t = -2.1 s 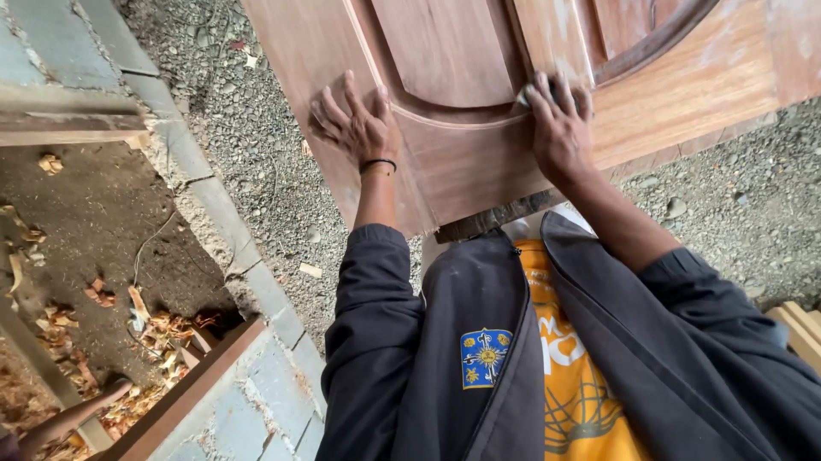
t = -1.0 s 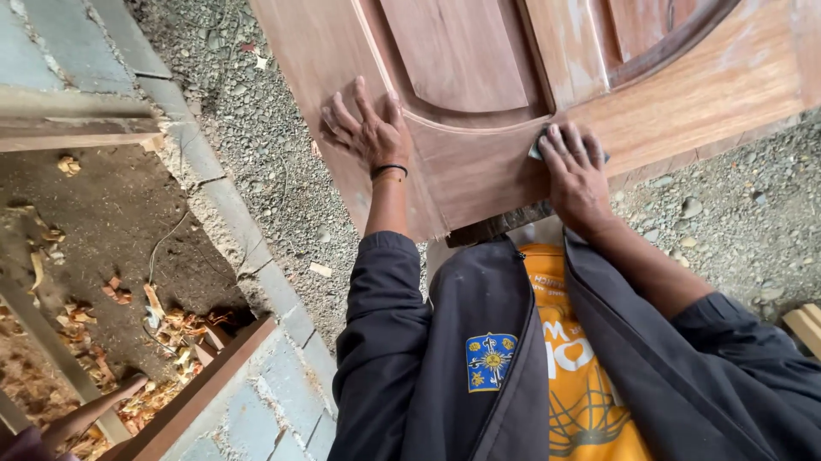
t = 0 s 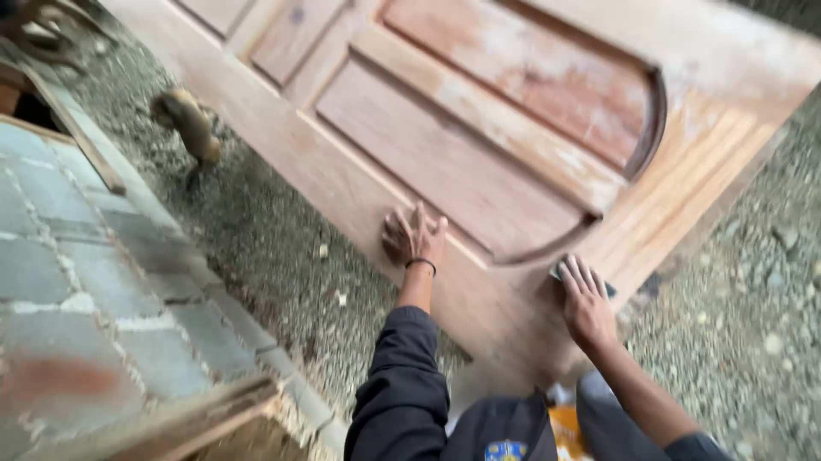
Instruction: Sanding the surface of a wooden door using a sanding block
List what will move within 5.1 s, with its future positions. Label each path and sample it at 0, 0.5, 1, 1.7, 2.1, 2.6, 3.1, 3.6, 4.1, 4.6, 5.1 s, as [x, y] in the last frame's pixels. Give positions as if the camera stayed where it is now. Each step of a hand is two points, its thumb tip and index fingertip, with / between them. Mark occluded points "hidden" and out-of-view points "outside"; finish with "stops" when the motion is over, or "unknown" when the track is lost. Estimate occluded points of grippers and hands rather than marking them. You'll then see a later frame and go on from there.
dark gray sanding block: [582, 280] [600, 274] [603, 262] [725, 133] [580, 279] [733, 141] [657, 224] [713, 179] [653, 244] [758, 132] [646, 233]
left hand: [446, 221]/[421, 204] [449, 215]/[421, 203] [463, 160]/[445, 136] [479, 132]/[453, 115] [474, 131]/[446, 112] [477, 126]/[450, 107] stops
right hand: [580, 288]/[569, 258] [594, 280]/[588, 250] [588, 266]/[592, 238] [702, 136]/[715, 116] [568, 279]/[578, 258] [723, 143]/[719, 147] [640, 227]/[649, 204] [699, 182]/[712, 161] [638, 249]/[655, 224] [736, 150]/[750, 121] [628, 228]/[642, 207]

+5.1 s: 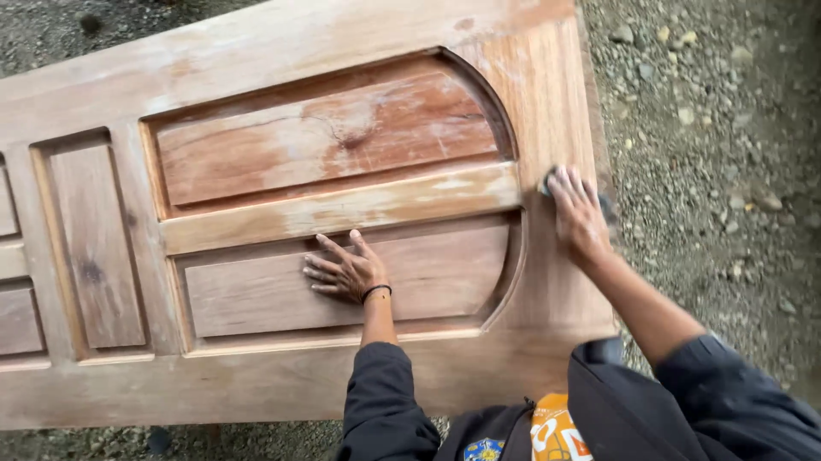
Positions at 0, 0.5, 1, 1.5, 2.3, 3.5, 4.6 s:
dark gray sanding block: [573, 193] [556, 167] [523, 39] [534, 91] [510, 51] [475, 45] [516, 111]
right hand: [555, 199]/[549, 175] [539, 174]/[533, 148] [511, 53]/[501, 30] [524, 104]/[511, 81] [494, 66]/[487, 47] [470, 64]/[452, 39] [501, 124]/[490, 103]

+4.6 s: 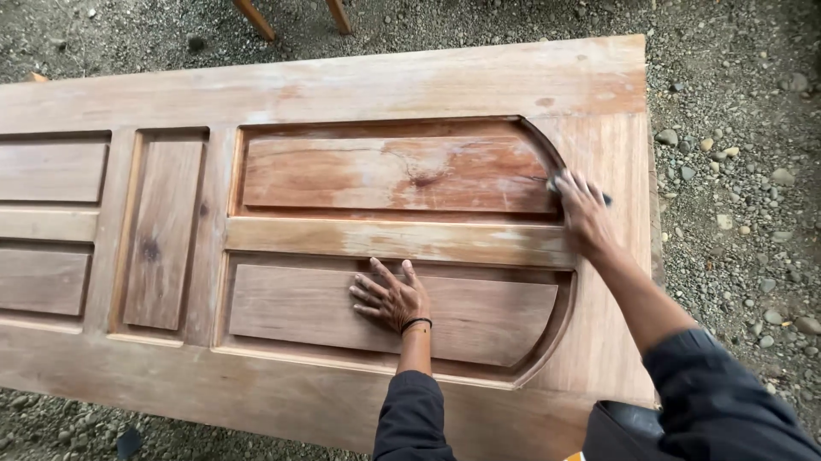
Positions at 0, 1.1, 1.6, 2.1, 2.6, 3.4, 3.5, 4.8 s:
dark gray sanding block: [579, 191] [601, 237] [604, 180] [621, 114] [627, 223] [601, 174] [589, 123] [572, 129]
right hand: [562, 200]/[555, 180] [584, 242]/[577, 221] [589, 191]/[581, 171] [607, 130]/[602, 112] [619, 237]/[613, 214] [586, 183]/[577, 160] [577, 136]/[568, 116] [561, 142]/[549, 126]

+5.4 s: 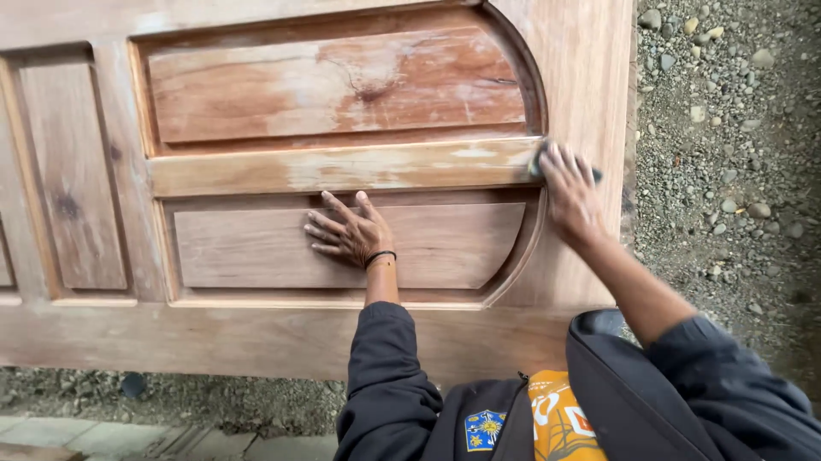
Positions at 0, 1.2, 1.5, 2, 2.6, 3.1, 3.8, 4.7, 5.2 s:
dark gray sanding block: [564, 166] [588, 168] [601, 165] [612, 183] [626, 101] [594, 6] [557, 42] [456, 145] [425, 157]
left hand: [361, 195]/[324, 195] [365, 190]/[329, 189] [361, 193]/[325, 191] [362, 192]/[326, 192] [367, 191]/[330, 190] [361, 194]/[324, 194] [361, 190]/[323, 191] [359, 189]/[322, 189] [285, 236]/[253, 237]
right hand: [551, 181]/[542, 157] [570, 174]/[563, 152] [589, 174]/[576, 154] [598, 188]/[588, 163] [614, 110]/[606, 84] [575, 23]/outside [542, 63]/[529, 40] [458, 165]/[434, 148] [423, 170]/[399, 158]

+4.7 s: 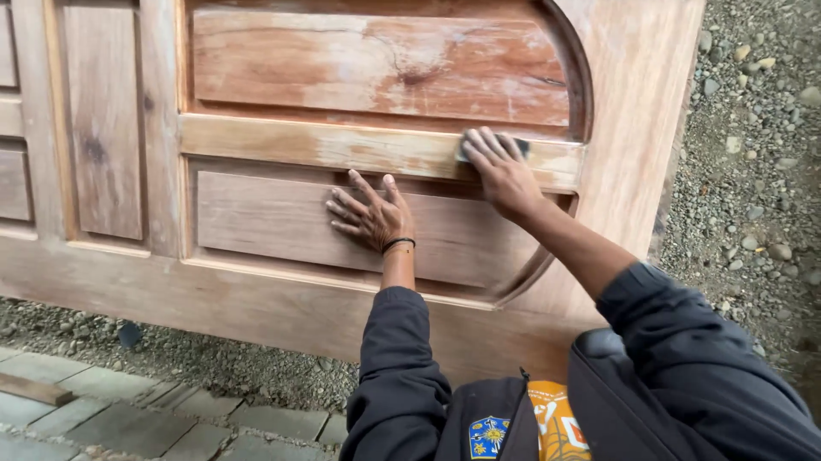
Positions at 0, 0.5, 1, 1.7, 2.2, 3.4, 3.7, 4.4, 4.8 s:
dark gray sanding block: [493, 149] [459, 156] [556, 193] [510, 200] [531, 197] [175, 156] [269, 177] [306, 169] [199, 137]
left hand: [387, 179]/[350, 175] [306, 216]/[274, 214] [306, 217]/[271, 217] [299, 221]/[266, 221] [298, 220]/[265, 220] [151, 198]/[125, 194] [146, 199]/[120, 195] [147, 193]/[120, 190] [147, 193]/[120, 190]
right hand: [491, 169]/[470, 149] [455, 170]/[432, 153] [547, 209]/[526, 188] [504, 219]/[481, 199] [541, 225]/[506, 195] [192, 177]/[165, 168] [282, 196]/[247, 180] [303, 181]/[287, 170] [200, 162]/[182, 143]

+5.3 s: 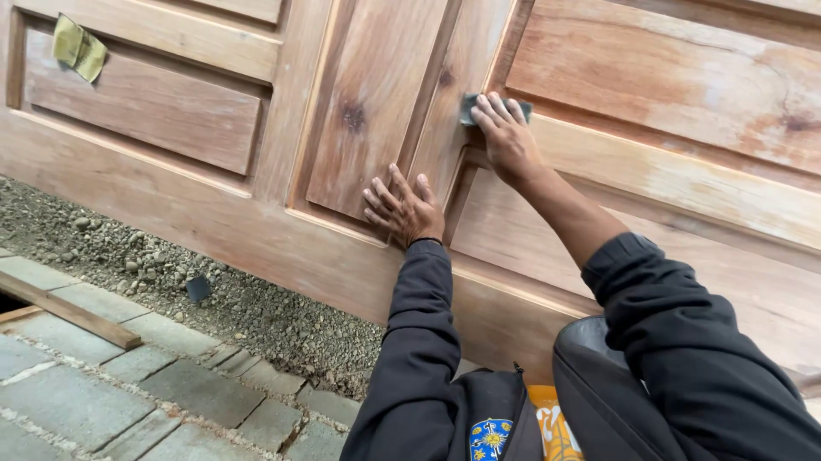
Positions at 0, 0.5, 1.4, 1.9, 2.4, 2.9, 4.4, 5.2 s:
dark gray sanding block: [495, 111] [529, 128] [742, 193] [734, 190] [719, 195] outside [680, 208] outside
right hand: [489, 136]/[477, 116] [533, 157]/[522, 135] [724, 210]/[720, 179] [727, 211]/[725, 181] [700, 211]/[711, 179] [817, 272]/[820, 240] [662, 223]/[646, 198] [820, 248]/outside

